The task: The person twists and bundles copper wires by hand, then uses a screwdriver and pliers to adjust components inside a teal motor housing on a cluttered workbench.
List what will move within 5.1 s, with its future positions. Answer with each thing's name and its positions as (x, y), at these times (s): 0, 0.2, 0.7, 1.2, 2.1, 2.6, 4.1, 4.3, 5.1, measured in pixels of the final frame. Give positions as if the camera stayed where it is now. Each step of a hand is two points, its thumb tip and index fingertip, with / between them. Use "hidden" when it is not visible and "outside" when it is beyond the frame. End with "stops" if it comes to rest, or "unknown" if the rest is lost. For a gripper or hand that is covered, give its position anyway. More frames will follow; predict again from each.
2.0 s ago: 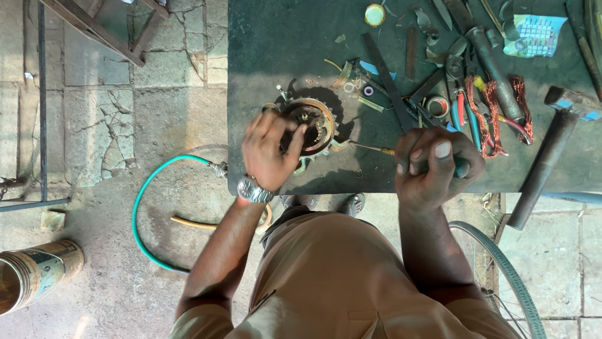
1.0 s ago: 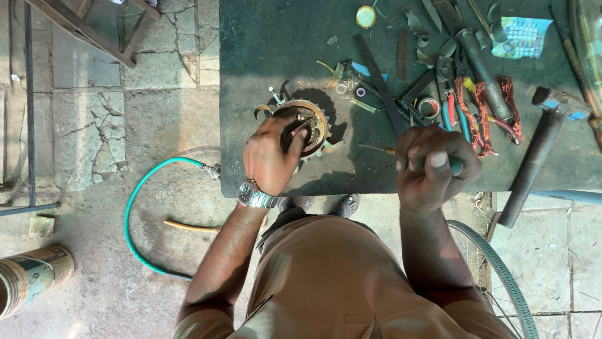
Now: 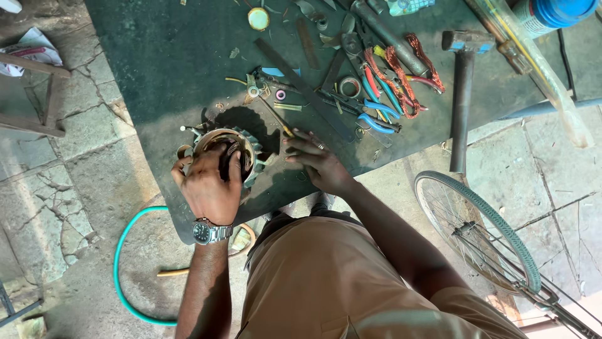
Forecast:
green-handled screwdriver: (285, 128) (293, 139) stops
large teal-handled pliers: (365, 72) (365, 72) (359, 60) (357, 60) (307, 159) (253, 190) (220, 194) (248, 192) (275, 195)
round teal motor housing: (227, 157) (226, 158) (223, 163) (225, 167) (228, 170) (222, 167) (210, 166) (213, 165) (220, 167)
left hand: (234, 152)/(225, 149) (233, 150)/(229, 153) (233, 160)/(228, 159) (225, 168)/(218, 157) (224, 164)/(224, 160) (221, 180)/(216, 174) (210, 176)/(208, 169) (213, 175)/(210, 172) (215, 176)/(215, 176)
right hand: (302, 163)/(288, 161) (317, 156)/(310, 150) (350, 77)/(356, 49) (344, 64)/(348, 39) (303, 144)/(300, 144) (276, 191)/(270, 176) (246, 217)/(254, 180) (277, 232)/(297, 207) (309, 240)/(303, 220)

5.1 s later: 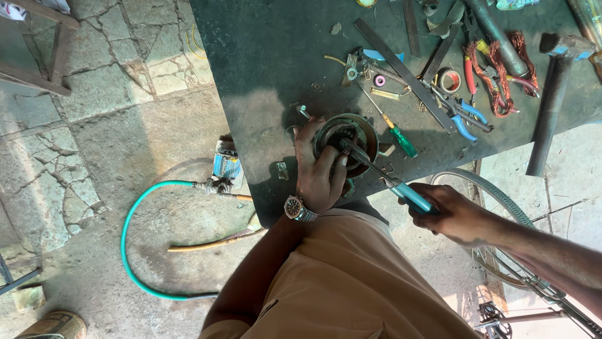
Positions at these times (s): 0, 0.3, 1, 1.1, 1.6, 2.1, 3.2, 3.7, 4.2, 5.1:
large teal-handled pliers: (388, 179) (389, 178) (386, 177) (387, 175) (386, 174) (385, 179) (412, 160) (295, 89) (388, 137) (388, 172)
left hand: (339, 155)/(337, 155) (342, 157)/(338, 156) (328, 113)/(324, 106) (335, 115)/(328, 112) (335, 117)/(329, 110) (338, 116)/(332, 105) (315, 112)/(321, 112) (304, 117)/(282, 85) (321, 105)/(299, 100) (333, 106)/(323, 104)
right hand: (413, 224)/(399, 205) (413, 210)/(412, 178) (397, 223)/(421, 214) (401, 219)/(418, 207) (403, 216)/(400, 198) (397, 213)/(418, 212) (443, 169)/(451, 146) (267, 65)/(274, 58) (388, 111)/(390, 80) (402, 202)/(399, 205)

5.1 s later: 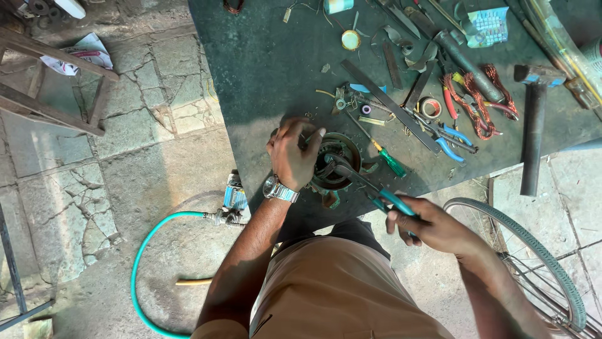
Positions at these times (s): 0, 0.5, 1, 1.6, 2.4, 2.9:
large teal-handled pliers: (374, 191) (363, 181) (385, 191) (366, 197) (363, 203) (366, 199)
round teal motor housing: (332, 161) (331, 160) (330, 158) (325, 164) (328, 173) (322, 165)
left hand: (322, 134)/(313, 132) (327, 137)/(315, 132) (324, 132)/(316, 130) (325, 133)/(319, 135) (333, 143)/(325, 140) (303, 126)/(311, 132)
right hand: (389, 219)/(387, 222) (369, 212)/(371, 189) (406, 227)/(402, 195) (386, 236)/(384, 224) (385, 239)/(384, 226) (385, 232)/(365, 222)

